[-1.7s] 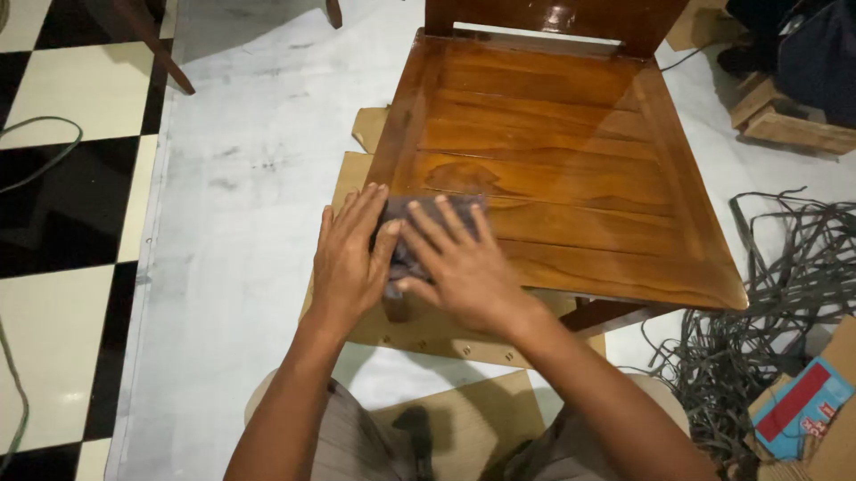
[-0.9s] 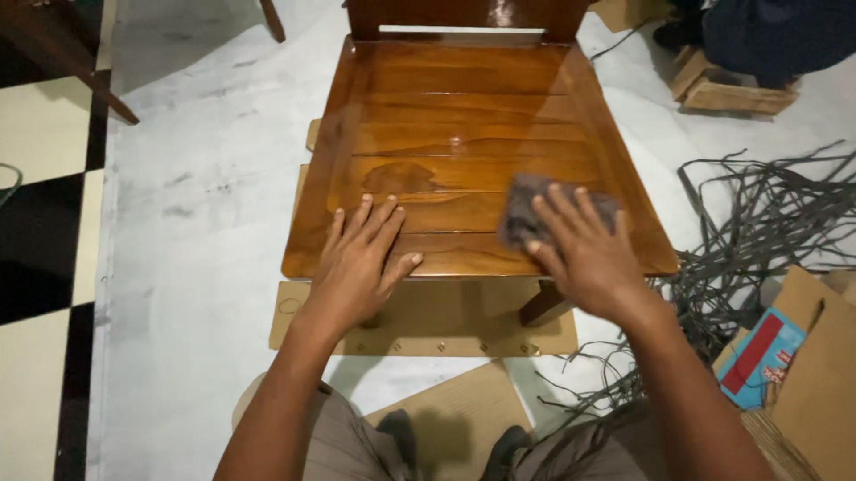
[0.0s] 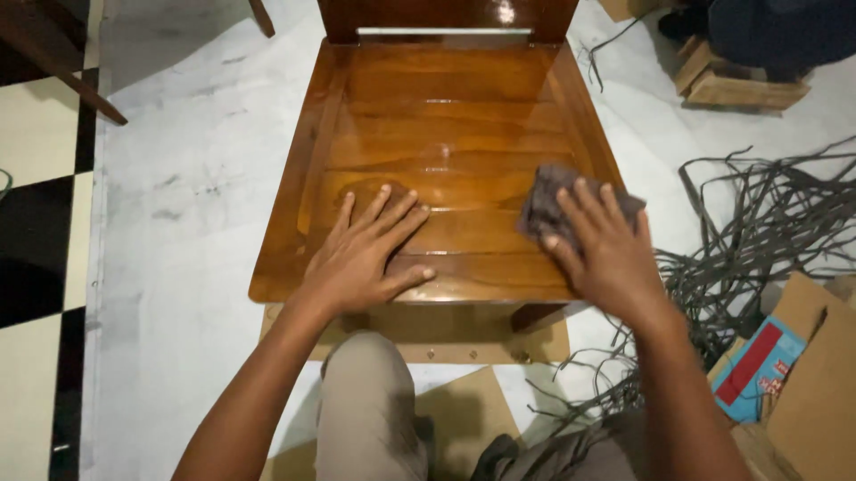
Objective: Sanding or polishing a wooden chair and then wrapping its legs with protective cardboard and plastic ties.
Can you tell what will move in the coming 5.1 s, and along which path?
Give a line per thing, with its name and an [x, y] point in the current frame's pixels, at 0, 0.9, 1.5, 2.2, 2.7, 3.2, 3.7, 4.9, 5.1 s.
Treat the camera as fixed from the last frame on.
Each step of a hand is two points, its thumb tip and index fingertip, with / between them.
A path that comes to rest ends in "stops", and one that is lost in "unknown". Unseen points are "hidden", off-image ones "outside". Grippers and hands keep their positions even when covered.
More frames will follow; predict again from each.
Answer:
dark grey cloth: [575, 210] [540, 164] [493, 157] [444, 160] [417, 160] [331, 193] [470, 133] [524, 71] [524, 73]
left hand: [426, 277]/[427, 213] [422, 295]/[412, 219] [413, 287]/[409, 217] [420, 243]/[415, 193] [398, 234]/[395, 203] [344, 219]/[328, 179] [446, 174]/[441, 137] [454, 136]/[453, 117] [449, 138]/[449, 118]
right hand: [553, 245]/[561, 196] [519, 198]/[538, 152] [472, 194]/[479, 145] [436, 203]/[428, 159] [408, 201]/[400, 153] [342, 240]/[319, 204] [456, 165]/[452, 126] [500, 91]/[515, 68] [497, 93]/[515, 69]

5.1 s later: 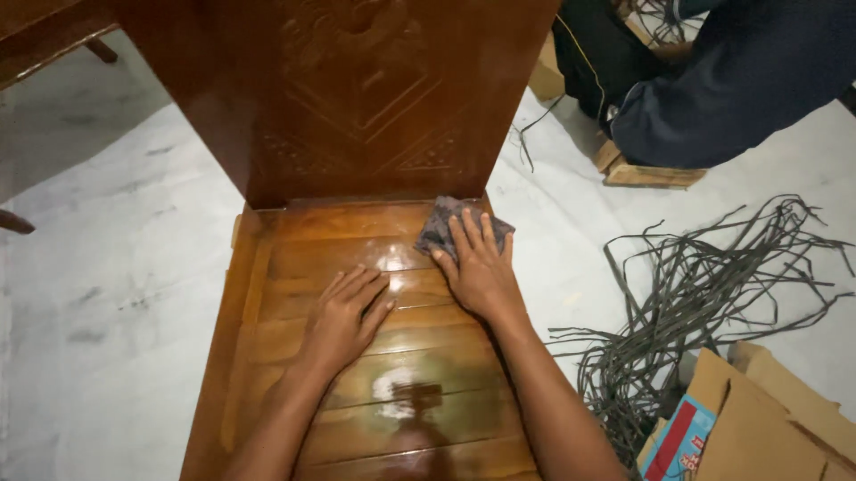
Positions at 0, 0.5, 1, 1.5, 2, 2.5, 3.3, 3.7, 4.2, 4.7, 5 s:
dark grey cloth: [461, 230] [462, 239] [443, 252] [422, 224] [325, 222] [271, 261] [406, 250] [444, 249] [469, 162] [449, 137] [410, 165]
left hand: [389, 304]/[388, 280] [397, 311]/[395, 288] [399, 309]/[398, 281] [327, 302]/[324, 271] [293, 283]/[280, 253] [247, 267]/[225, 245] [328, 288]/[313, 250] [401, 256]/[385, 218] [407, 270]/[396, 230] stops
right hand: [436, 254]/[453, 221] [438, 266]/[455, 230] [420, 286]/[433, 244] [400, 249]/[417, 216] [300, 249]/[318, 210] [256, 310]/[254, 262] [407, 277]/[395, 250] [446, 269]/[459, 254] [459, 176]/[472, 160] [428, 156]/[434, 140] [394, 192]/[391, 177]

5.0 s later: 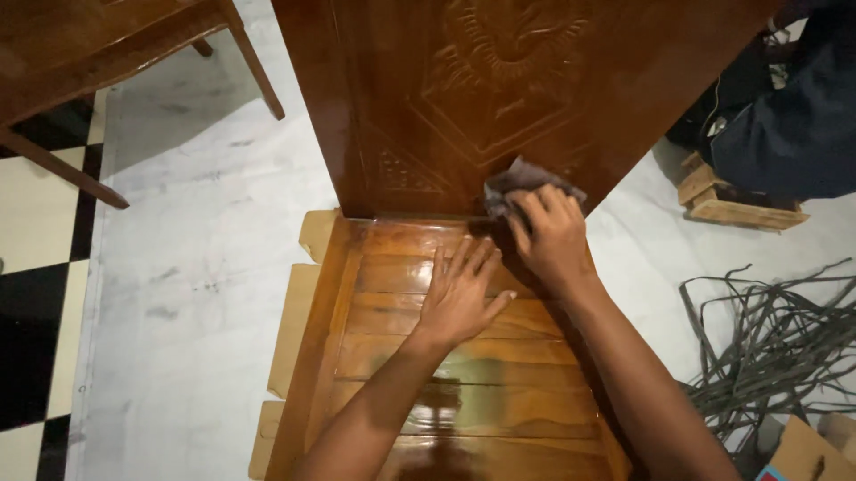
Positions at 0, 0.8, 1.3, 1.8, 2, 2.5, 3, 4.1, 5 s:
dark grey cloth: [530, 190] [476, 205] [437, 207] [380, 206] [360, 191] [461, 146] [538, 154] [579, 125] [529, 98]
left hand: [510, 297]/[498, 253] [507, 298]/[493, 268] [480, 284]/[469, 256] [454, 301]/[448, 259] [474, 277]/[464, 268] [477, 273]/[449, 248] [478, 274]/[451, 224] [476, 283]/[452, 233] [479, 283]/[457, 235]
right hand: [507, 216]/[510, 200] [461, 220]/[457, 211] [422, 221]/[419, 218] [376, 218]/[370, 214] [362, 217]/[340, 205] [434, 185]/[429, 143] [490, 196]/[510, 150] [522, 170]/[546, 114] [481, 146]/[490, 89]

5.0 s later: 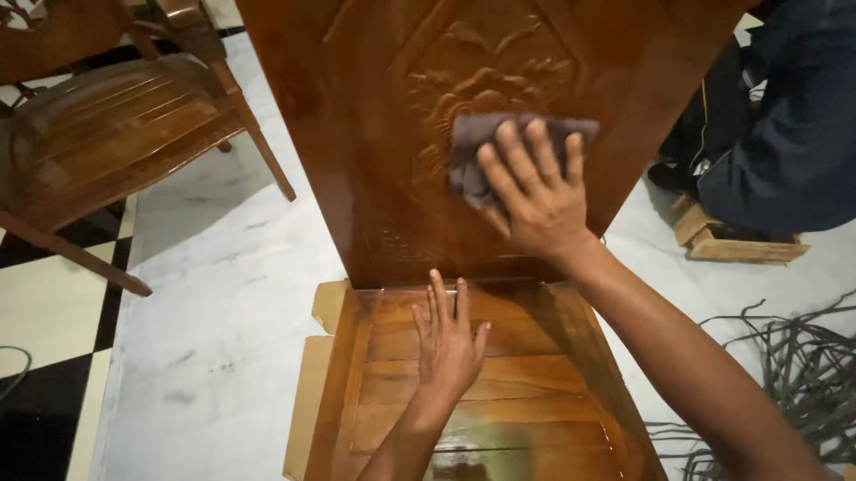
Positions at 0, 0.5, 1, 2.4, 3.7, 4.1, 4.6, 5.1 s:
dark grey cloth: [516, 154] [457, 148] [387, 122] outside outside [376, 191] [520, 288] [456, 296]
left hand: [488, 326]/[462, 280] [489, 325]/[465, 287] [492, 326]/[461, 280] [490, 332]/[463, 285] [502, 325]/[469, 282] [492, 321]/[461, 278] [462, 308]/[455, 285] [436, 303]/[428, 288]
right hand: [476, 199]/[479, 148] [423, 195]/[416, 146] [354, 163]/[341, 115] [598, 13]/outside outside [378, 212]/[341, 191] [527, 318]/[508, 287] [444, 344]/[442, 300]

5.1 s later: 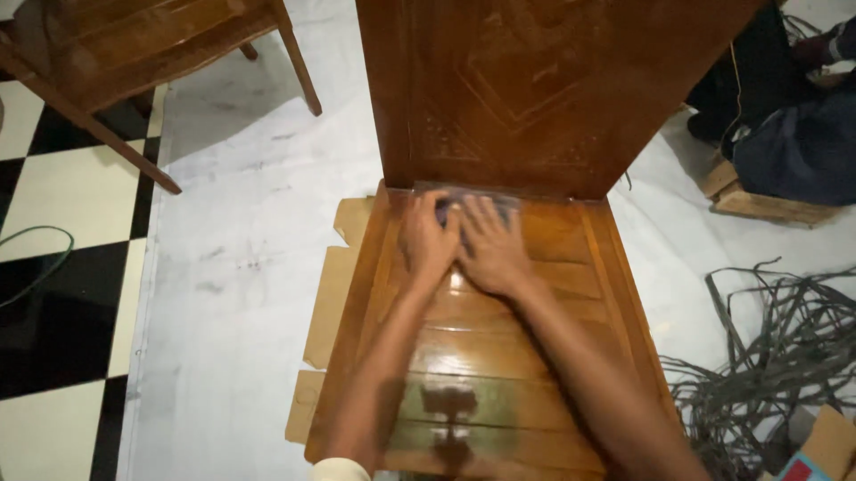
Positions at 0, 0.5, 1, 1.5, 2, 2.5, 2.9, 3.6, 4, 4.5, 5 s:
dark grey cloth: [471, 210] [437, 252] [612, 276] [378, 322] [642, 335] [500, 410] [551, 399] outside hidden hidden hidden
left hand: [452, 212]/[446, 197] [425, 249]/[409, 228] [458, 280]/[454, 256] [408, 303]/[398, 274] [493, 354]/[495, 316] [489, 355]/[484, 318] [495, 378]/[493, 347] outside/[570, 469] outside/[577, 474] outside/[571, 466] outside/[569, 458]
right hand: [455, 253]/[457, 213] [410, 298]/[404, 265] [582, 300]/[596, 268] [367, 394]/[359, 360] [612, 371]/[627, 330] [492, 477]/[504, 418] [522, 468]/[545, 405] outside [534, 478]/[528, 460] [564, 469]/[561, 457] [586, 471]/[584, 466]

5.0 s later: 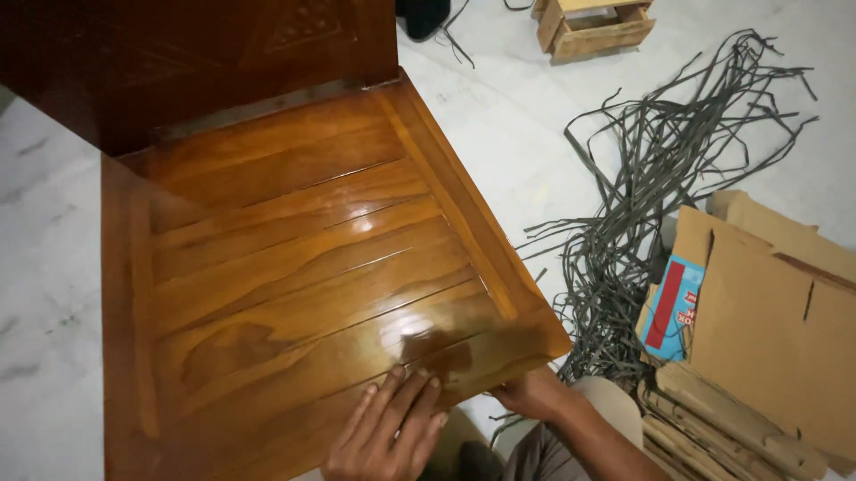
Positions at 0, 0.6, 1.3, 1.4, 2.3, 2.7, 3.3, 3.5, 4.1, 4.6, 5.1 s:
curled corrugated cardboard piece: [736, 414] [736, 414] [736, 414] [736, 414] [748, 415] [739, 372] [539, 400] [502, 370] [464, 329] [467, 327] [470, 324]
left hand: [440, 410]/[431, 381] outside/[546, 460] [539, 419]/[541, 399] [542, 415]/[544, 395] [548, 425]/[550, 407] [560, 424]/[565, 400] [519, 415]/[514, 364] [497, 393]/[482, 338] [471, 342]/[439, 327] [461, 337]/[447, 318] [462, 346]/[448, 317]
right hand: [487, 376]/[486, 371] [547, 443]/[543, 420] [649, 435]/[641, 414] [667, 412]/[662, 397] [677, 388]/[676, 388] [728, 385]/[766, 395] [553, 403]/[578, 359] [513, 385]/[535, 336] [479, 327]/[506, 282] [451, 342]/[473, 291] [458, 334]/[473, 291]

